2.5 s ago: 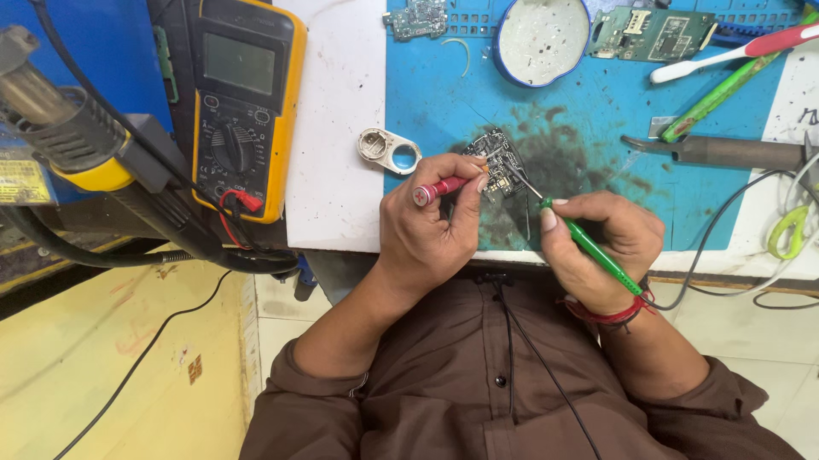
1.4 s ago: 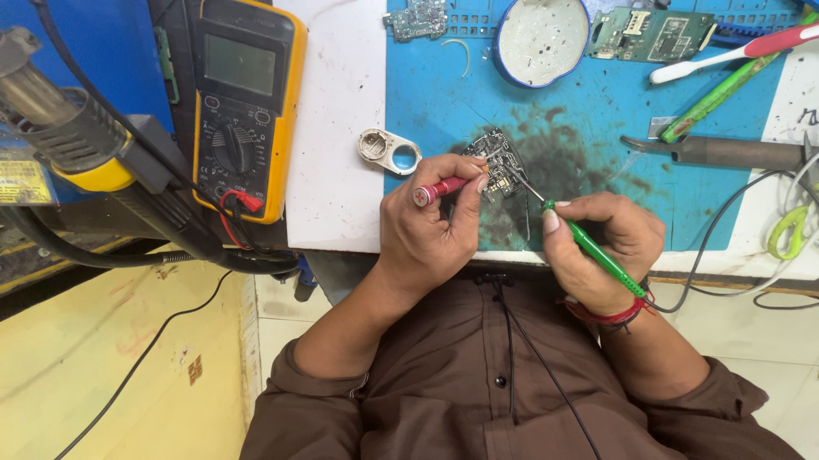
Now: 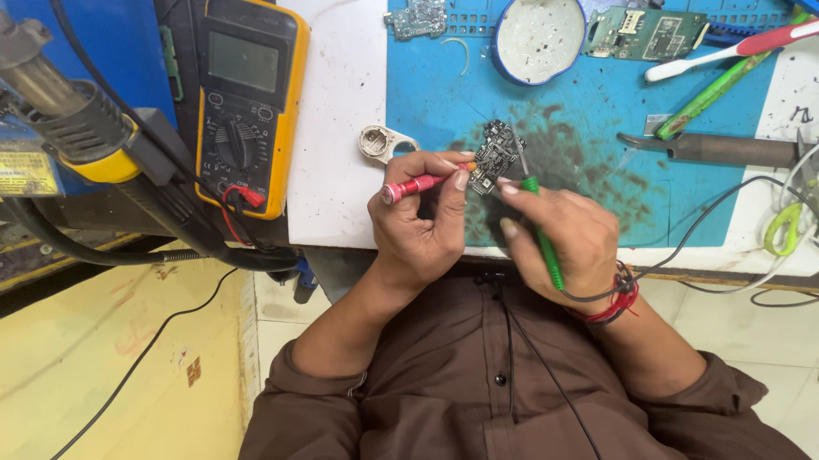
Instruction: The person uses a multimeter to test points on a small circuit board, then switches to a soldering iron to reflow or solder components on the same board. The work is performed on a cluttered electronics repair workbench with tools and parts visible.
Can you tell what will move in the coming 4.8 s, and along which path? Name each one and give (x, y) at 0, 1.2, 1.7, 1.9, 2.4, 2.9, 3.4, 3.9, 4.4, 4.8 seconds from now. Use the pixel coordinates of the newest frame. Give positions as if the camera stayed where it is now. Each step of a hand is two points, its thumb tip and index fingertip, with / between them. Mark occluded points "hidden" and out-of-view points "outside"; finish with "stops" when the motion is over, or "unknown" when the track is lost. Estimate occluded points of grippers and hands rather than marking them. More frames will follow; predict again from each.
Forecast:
green-handled soldering iron: (541, 230) (573, 232) stops
left hand: (462, 173)/(446, 165) (471, 173)/(460, 168) stops
right hand: (512, 222)/(511, 193) (544, 210)/(553, 204) stops

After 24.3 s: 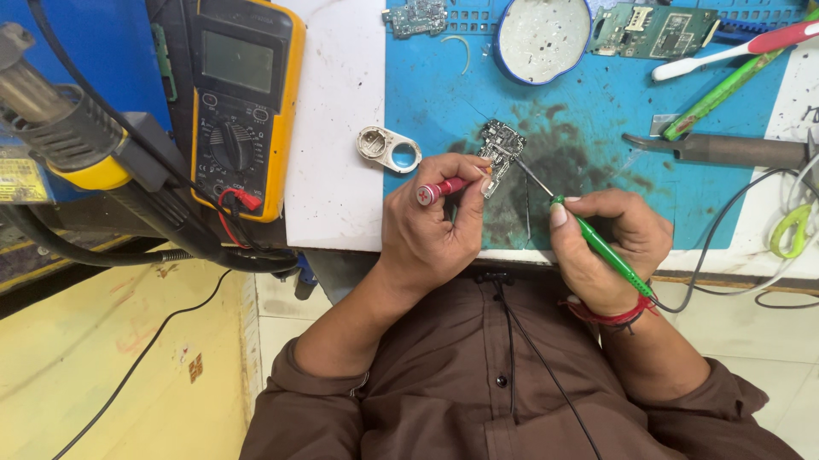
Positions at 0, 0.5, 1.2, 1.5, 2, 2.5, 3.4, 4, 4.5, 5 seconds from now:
red-handled precision tool: (449, 186) (450, 186) (446, 187) (432, 188) (439, 191) (442, 188) (441, 184) (442, 183) (441, 185) (419, 207)
green-handled soldering iron: (587, 233) (587, 230) (589, 237) (590, 233) (581, 226) (578, 219) (576, 216) (579, 213) (580, 216) (651, 228)
right hand: (561, 207)/(576, 205) (561, 206)/(574, 207) (565, 215)/(581, 204) (563, 216)/(577, 201) (554, 206)/(568, 197) (550, 203)/(559, 195) (548, 200)/(561, 190) (548, 199)/(560, 188) (548, 200)/(561, 189) (628, 212)/(627, 182)

